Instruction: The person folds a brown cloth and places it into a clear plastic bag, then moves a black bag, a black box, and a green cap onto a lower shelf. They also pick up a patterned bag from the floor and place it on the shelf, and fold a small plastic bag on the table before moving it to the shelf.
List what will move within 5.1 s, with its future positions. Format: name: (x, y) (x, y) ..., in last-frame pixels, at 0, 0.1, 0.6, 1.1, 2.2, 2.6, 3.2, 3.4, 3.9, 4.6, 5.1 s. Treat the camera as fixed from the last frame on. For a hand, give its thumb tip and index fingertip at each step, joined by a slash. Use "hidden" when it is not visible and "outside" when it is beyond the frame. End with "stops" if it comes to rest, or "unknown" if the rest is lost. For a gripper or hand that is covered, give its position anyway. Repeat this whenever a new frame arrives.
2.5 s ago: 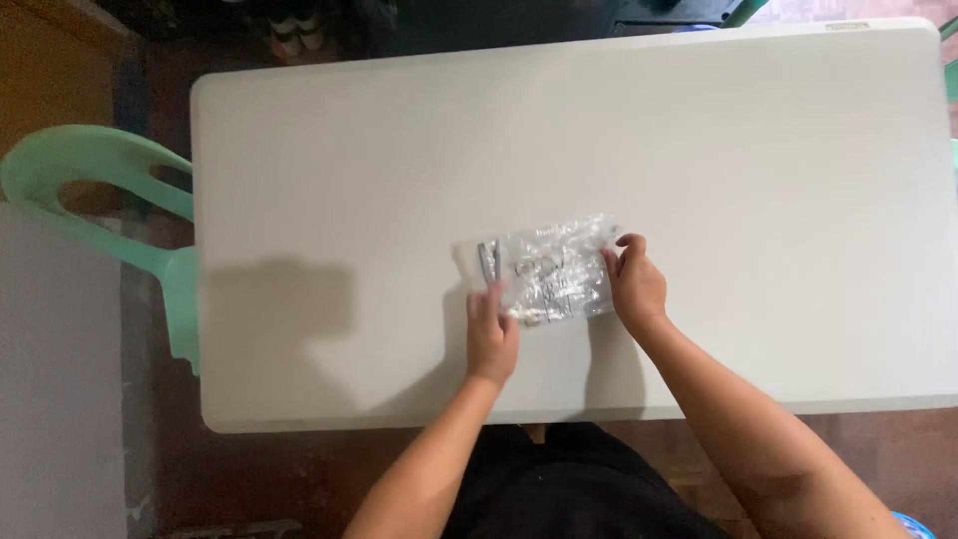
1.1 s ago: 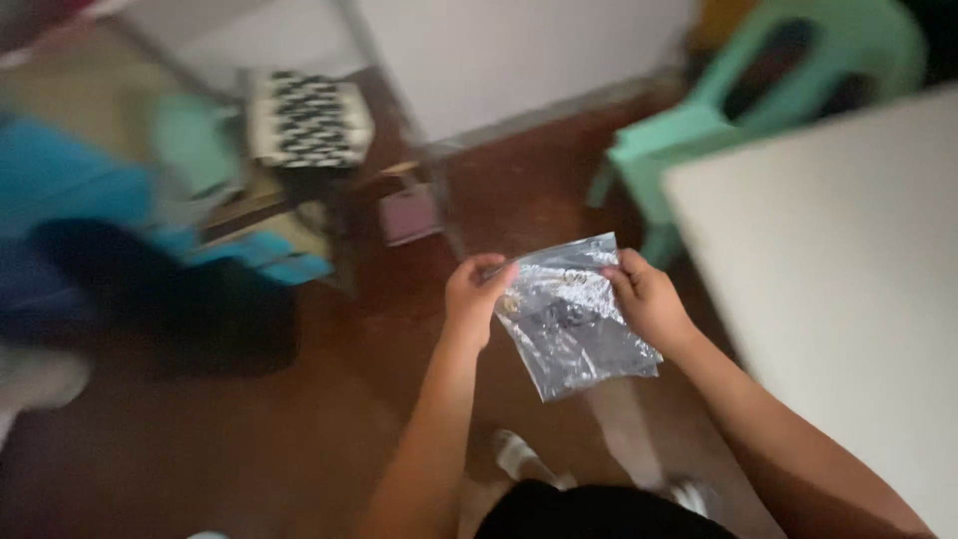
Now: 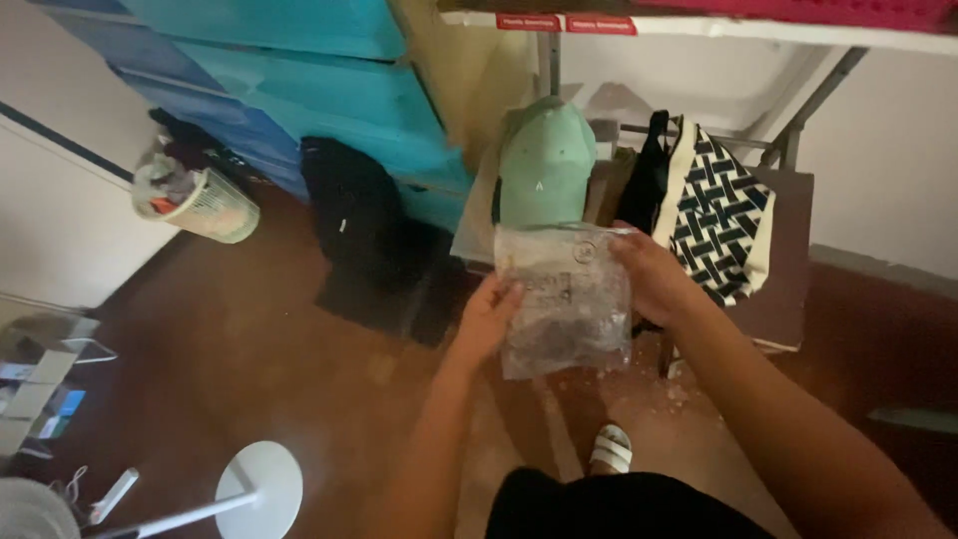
small clear plastic bag: (564, 299) (545, 276) (481, 197) (482, 224) hidden hidden hidden hidden hidden hidden hidden
stack of caps with green cap on top: (545, 162) (545, 162) (545, 162) (556, 176) (552, 105) (569, 151) (591, 137) stops
black and cream patterned bag: (716, 214) (716, 214) (716, 214) (716, 214) (716, 214) (716, 214) (716, 214) (775, 172) (752, 185) (763, 193) (761, 195)
left hand: (520, 288)/(522, 274) (504, 256)/(510, 254) (453, 162)/(464, 172) (461, 184)/(472, 189) (537, 143)/(548, 145) (526, 160)/(538, 164) (570, 152)/(546, 115) (630, 166)/(631, 124) (747, 156)/(728, 144) (719, 206)/(746, 162) (738, 208)/(747, 184)
right hand: (609, 245)/(599, 237) (584, 226)/(571, 227) (564, 177)/(608, 166) (586, 181)/(604, 187) (615, 119)/(624, 109) (616, 158)/(631, 166) (653, 179)/(712, 147) (741, 194)/(779, 178) (747, 187)/(752, 182) (717, 213)/(712, 208) (777, 183)/(766, 187)

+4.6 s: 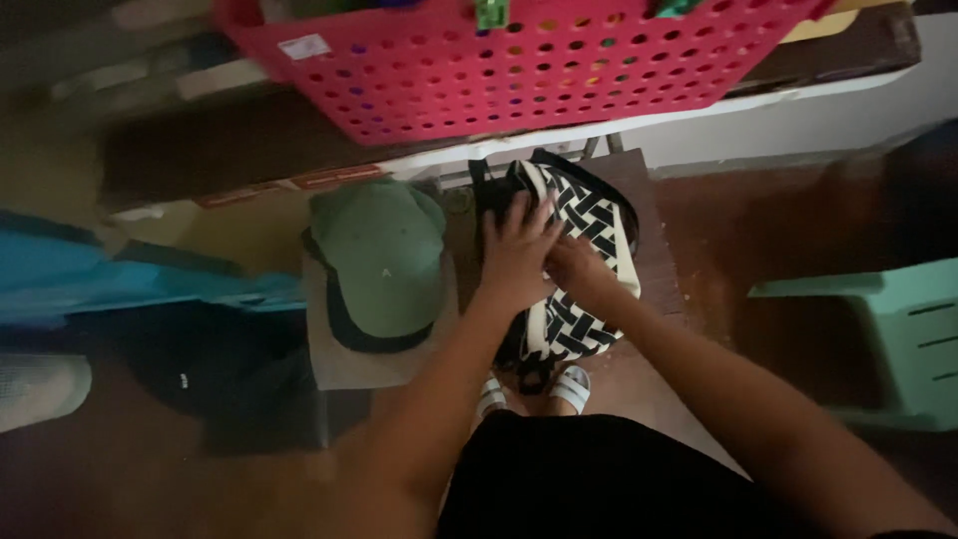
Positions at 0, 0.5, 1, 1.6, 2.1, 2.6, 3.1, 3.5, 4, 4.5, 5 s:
black and cream patterned bag: (581, 258) (579, 265) (589, 261) (590, 252) (595, 251) (587, 279) (587, 279) (587, 279) (575, 316) (576, 282) (580, 274)
black bag: (498, 210) (498, 210) (498, 210) (513, 262) (524, 270) (516, 289) (530, 261) (534, 262) (496, 343) stops
left hand: (545, 278)/(555, 223) (566, 265)/(565, 237) (562, 258)/(557, 233) (526, 291)/(488, 260) (514, 311)/(498, 291) (517, 189)/(468, 129) (526, 284)/(521, 271) (516, 317)/(509, 288) (488, 221)/(510, 199) (568, 392)/(565, 342) (540, 334)/(543, 310)
right hand: (550, 266)/(544, 261) (592, 229)/(584, 238) (710, 181)/(708, 180) (538, 281)/(546, 246) (564, 261)/(566, 235) (529, 347)/(544, 309) (529, 346)/(528, 330) (590, 363)/(592, 348) (564, 287)/(562, 262) (654, 204)/(637, 208) (658, 196)/(654, 217)

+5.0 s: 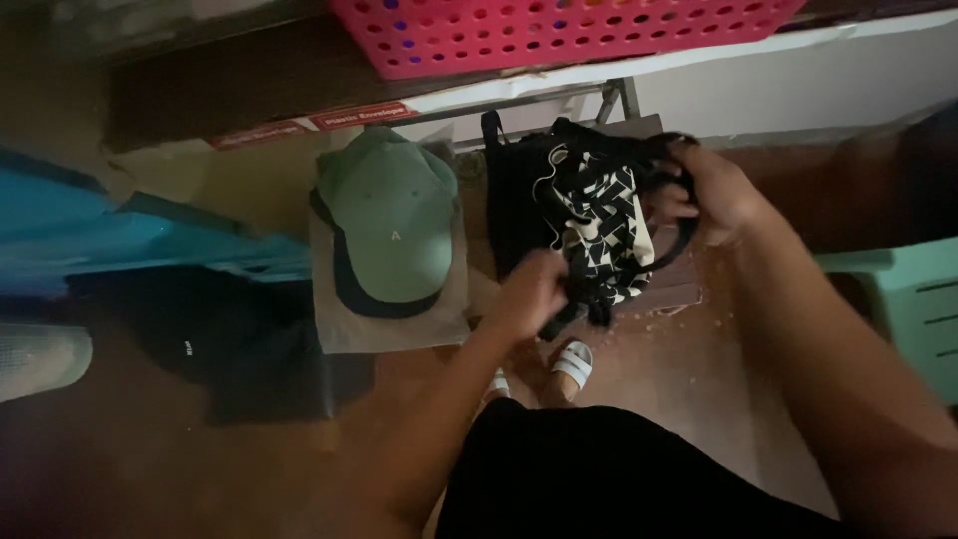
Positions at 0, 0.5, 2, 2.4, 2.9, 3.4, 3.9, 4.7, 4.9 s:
black and cream patterned bag: (602, 222) (609, 213) (654, 212) stops
black bag: (518, 207) (536, 220) (541, 230) (550, 229) (568, 248) stops
left hand: (555, 291)/(557, 268) (520, 235)/(508, 203) (466, 345)/(456, 304) (497, 309)/(494, 306) (486, 298)/(469, 250) (436, 33)/outside (391, 25)/outside outside outside
right hand: (684, 143)/(679, 164) (638, 174)/(645, 160) (566, 299)/(560, 266) (564, 297)/(559, 273) (625, 190)/(689, 135) outside (550, 140)/(546, 81) outside outside

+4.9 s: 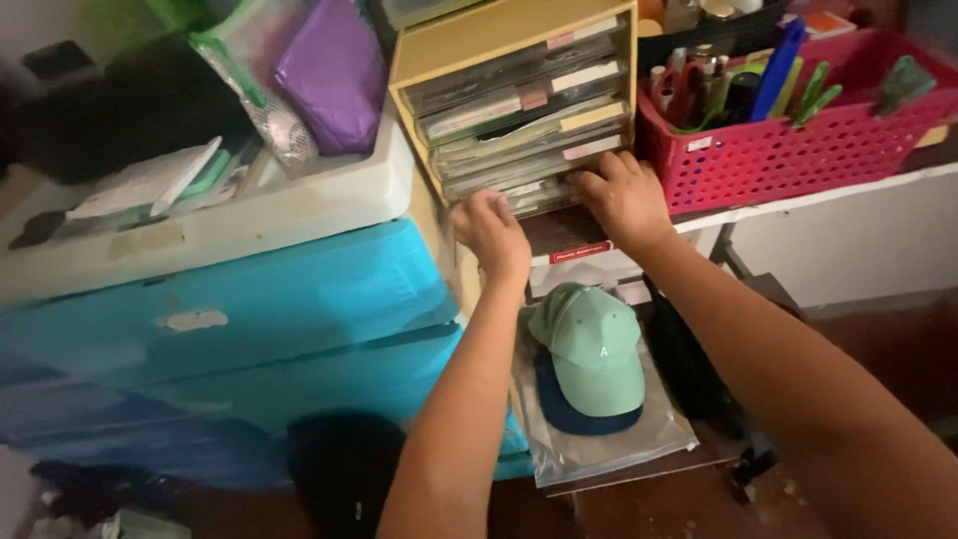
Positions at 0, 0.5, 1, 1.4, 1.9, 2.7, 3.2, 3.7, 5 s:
left hand: (503, 200)/(489, 193) (517, 184)/(450, 191) (526, 191)/(448, 190) (570, 188)/(483, 171) (712, 177)/(679, 112) (724, 187)/(722, 81) (740, 244)/(721, 148) (724, 232)/(704, 137) (726, 194)/(711, 95)
right hand: (583, 195)/(576, 180) (562, 187)/(608, 107) (583, 191)/(600, 132) (794, 125)/(902, 85) (773, 161)/(907, 86) (903, 116)/(930, 23) (864, 221)/(905, 120) (905, 183)/outside (939, 118)/outside

